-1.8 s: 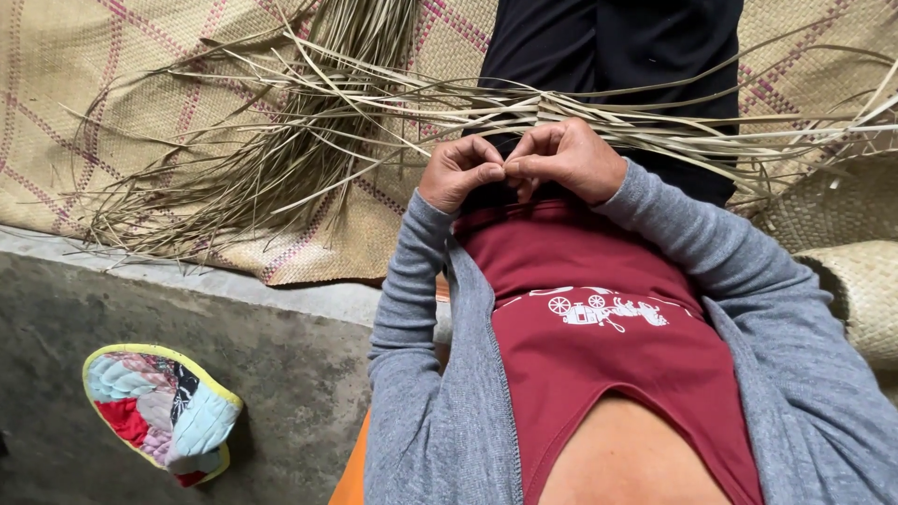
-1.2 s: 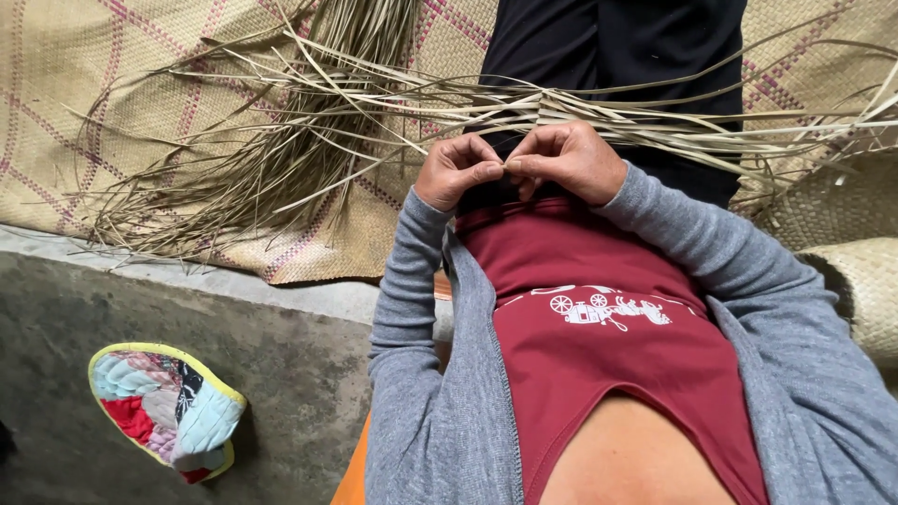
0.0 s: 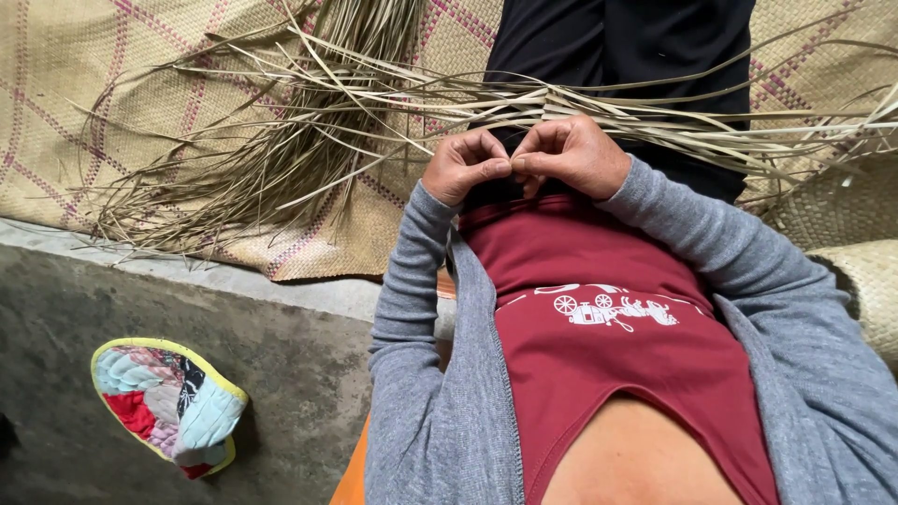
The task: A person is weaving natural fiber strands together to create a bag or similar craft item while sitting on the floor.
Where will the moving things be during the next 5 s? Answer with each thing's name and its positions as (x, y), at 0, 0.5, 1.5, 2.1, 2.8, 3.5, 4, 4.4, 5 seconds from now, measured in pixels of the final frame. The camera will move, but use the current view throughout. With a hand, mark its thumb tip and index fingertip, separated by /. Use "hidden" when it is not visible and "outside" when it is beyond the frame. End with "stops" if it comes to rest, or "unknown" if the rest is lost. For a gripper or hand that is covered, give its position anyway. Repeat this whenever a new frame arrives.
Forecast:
single long fiber strip: (511, 164) (510, 163) (513, 166) (506, 154) (510, 142) (520, 147) (528, 146) (519, 156) (504, 159)
left hand: (510, 168)/(504, 159) (510, 162)/(504, 156) (513, 167)/(508, 161) (509, 159)/(504, 152) (507, 149)/(500, 142) (518, 148)/(513, 142) (525, 151)/(519, 146) (518, 159)/(515, 151) (496, 158)/(494, 154)
right hand: (518, 167)/(516, 164) (521, 164)/(518, 160) (517, 170)/(519, 168) (511, 160)/(514, 162) (510, 147)/(512, 146) (524, 146)/(522, 148) (532, 151)/(534, 155) (531, 161)/(529, 160) (514, 165)/(514, 163)

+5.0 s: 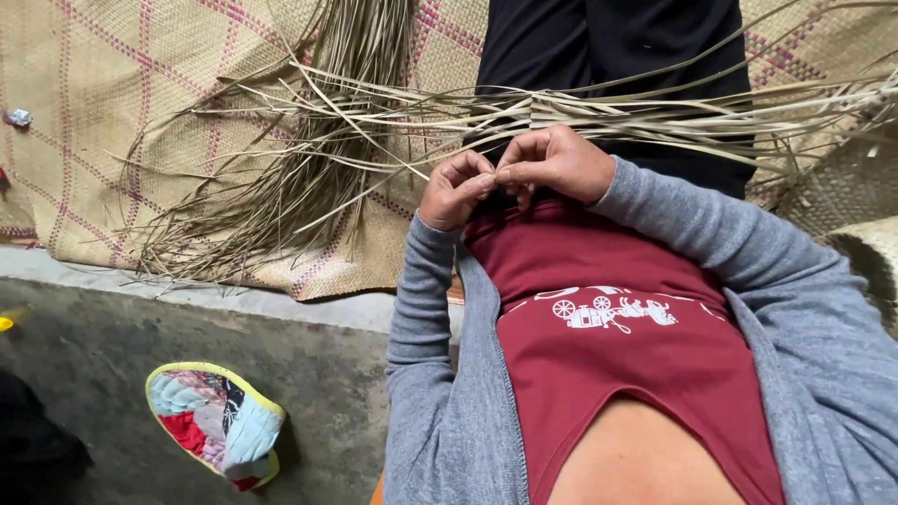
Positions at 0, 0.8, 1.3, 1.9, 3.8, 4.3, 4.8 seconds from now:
single long fiber strip: (495, 177) (504, 185) (506, 180) (503, 176) (628, 83) (745, 60) (749, 61)
left hand: (490, 176)/(488, 172) (501, 187)/(497, 180) (506, 184)/(495, 176) (492, 173)/(499, 177) (320, 164)/(324, 148) (345, 140)/(339, 126) (387, 139)/(382, 130)
right hand: (503, 181)/(504, 179) (512, 191)/(510, 189) (512, 183)/(512, 181) (509, 180)/(507, 175) outside outside outside

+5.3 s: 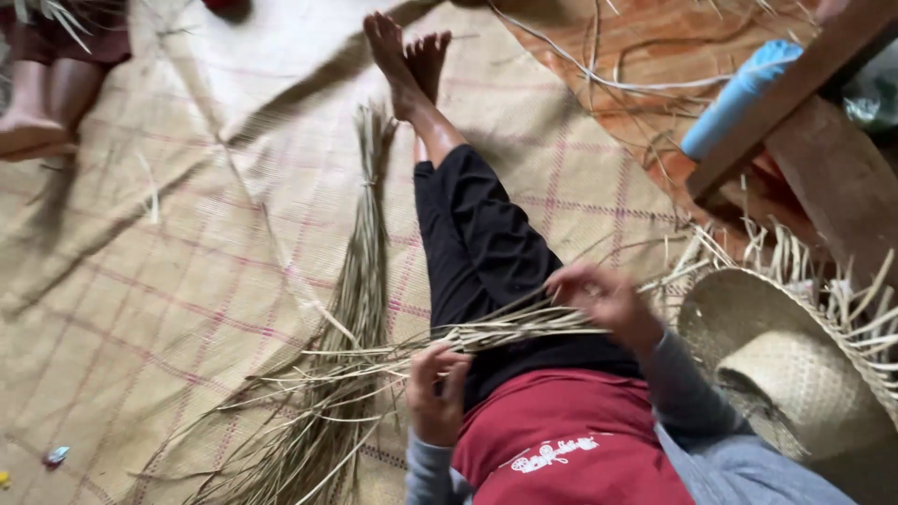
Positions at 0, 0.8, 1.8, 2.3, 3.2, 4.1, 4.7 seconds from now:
single long fiber strip: (502, 311) (498, 342) (473, 335) (463, 340) (482, 312) (452, 351) (475, 306)
left hand: (464, 366)/(448, 345) (498, 361)/(495, 360) (468, 359)/(465, 349) (444, 356)/(447, 347) (443, 358)/(453, 364) outside (484, 351)/(489, 356)
right hand: (571, 300)/(563, 285) (509, 325)/(510, 325) (479, 355)/(469, 343) (479, 332)/(479, 324) (516, 280)/(511, 275) (636, 190)/(633, 194) (482, 344)/(474, 329)

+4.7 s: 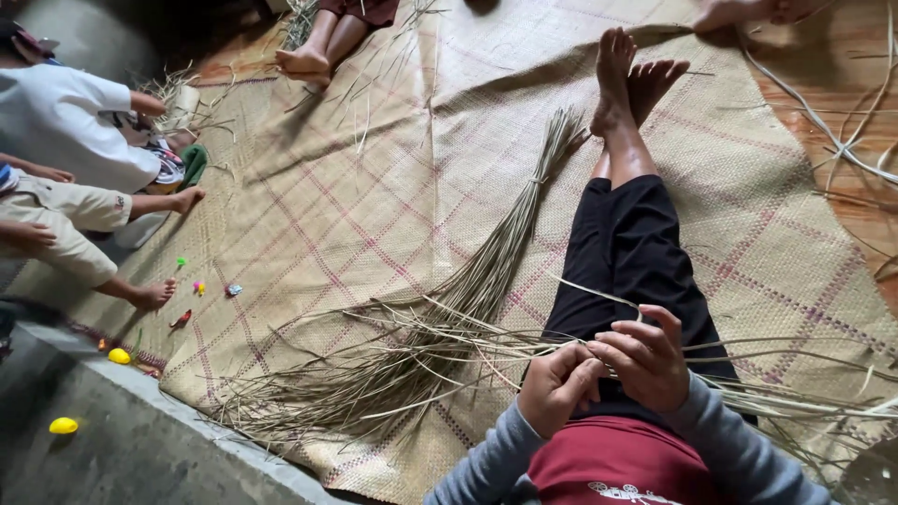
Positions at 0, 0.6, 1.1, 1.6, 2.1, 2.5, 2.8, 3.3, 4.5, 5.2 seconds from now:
single long fiber strip: (600, 323) (623, 318) (604, 301) (533, 352) (612, 352) (601, 286) (586, 298) (583, 277) (648, 280) (607, 347)
left hand: (594, 367)/(598, 375) (539, 345)/(548, 353) (447, 338)/(458, 340) (291, 419)/(289, 417) (595, 401)/(592, 400) (581, 342)/(584, 356) (517, 328)/(520, 331) (427, 313)/(433, 312) (505, 341)/(508, 333) (584, 362)/(585, 344)
right hand: (594, 362)/(591, 343) (706, 291)/(704, 291) (765, 276)/(756, 274) (726, 293)/(711, 291) (608, 367)/(550, 355) (590, 326)/(567, 331) (665, 267)/(650, 266) (717, 250)/(703, 246) (783, 243)/(877, 221) (616, 360)/(622, 357)

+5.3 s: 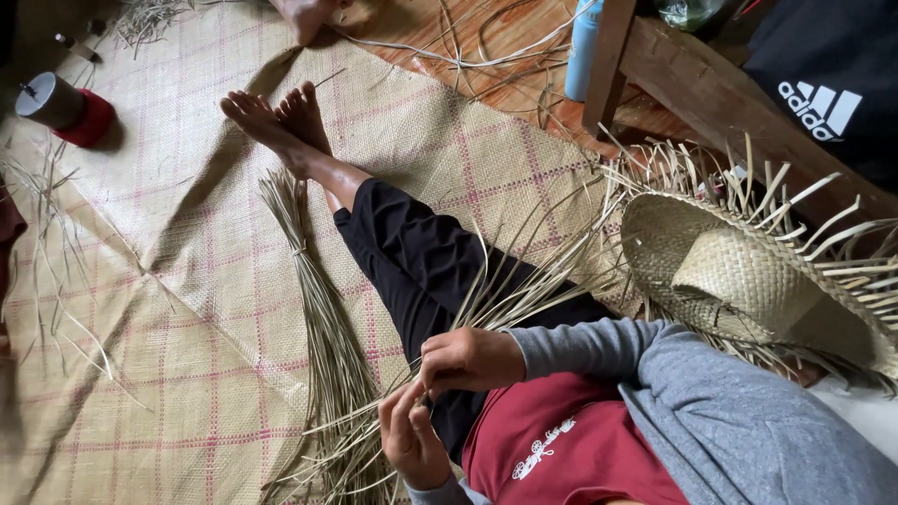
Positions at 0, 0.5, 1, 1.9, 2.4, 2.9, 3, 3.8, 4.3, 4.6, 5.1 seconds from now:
single long fiber strip: (420, 379) (415, 384) (405, 380) (364, 380) (403, 400) (401, 391) (395, 362) (400, 283) (412, 380) (415, 379) (382, 327)
left hand: (421, 406)/(420, 384) (424, 403)/(419, 392) (403, 387)/(401, 380) outside (288, 457)/(295, 443) (390, 403)/(390, 406) (392, 407)/(392, 412) (320, 490)/(314, 487) (413, 393)/(417, 386) (407, 400)/(408, 386) outside
right hand: (434, 395)/(433, 387) (424, 389)/(415, 387) (422, 389)/(419, 382) (476, 306)/(471, 302) (435, 363)/(418, 360) (407, 373)/(397, 370) (410, 328)/(402, 326) (520, 155)/(517, 164) (418, 384)/(410, 386) (419, 376)/(422, 381) (407, 289)/(408, 294)

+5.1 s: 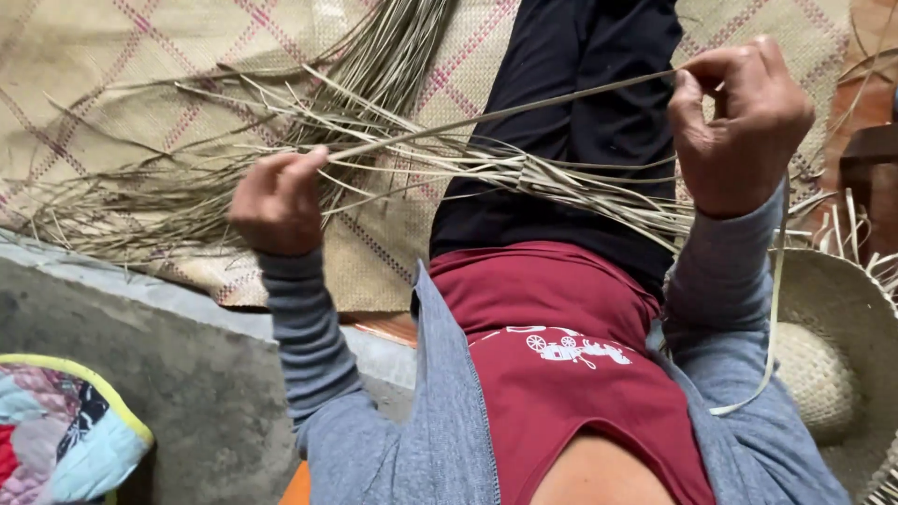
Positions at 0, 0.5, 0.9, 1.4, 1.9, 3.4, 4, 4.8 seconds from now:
partly woven bunch of pale fiber strands: (523, 173) (536, 168) (539, 187) (556, 186) (556, 172) (578, 195) (581, 183) (546, 178)
single long fiber strip: (617, 86) (550, 179) (554, 207) (566, 193) (574, 163) (619, 109) (632, 131) (590, 155)
left hand: (316, 146)/(318, 150) (450, 181)/(434, 219) (438, 76)/(446, 83) (513, 28)/(471, 10) (514, 161)/(516, 158) (588, 188)/(611, 161) (562, 203)/(581, 175) (505, 164)/(507, 155)
right hand: (687, 69)/(687, 79) (561, 181)/(553, 176) (556, 213)/(551, 205) (565, 195)/(564, 186) (571, 170)/(572, 164) (622, 111)/(623, 107) (596, 134)/(602, 125) (556, 163)/(556, 158)

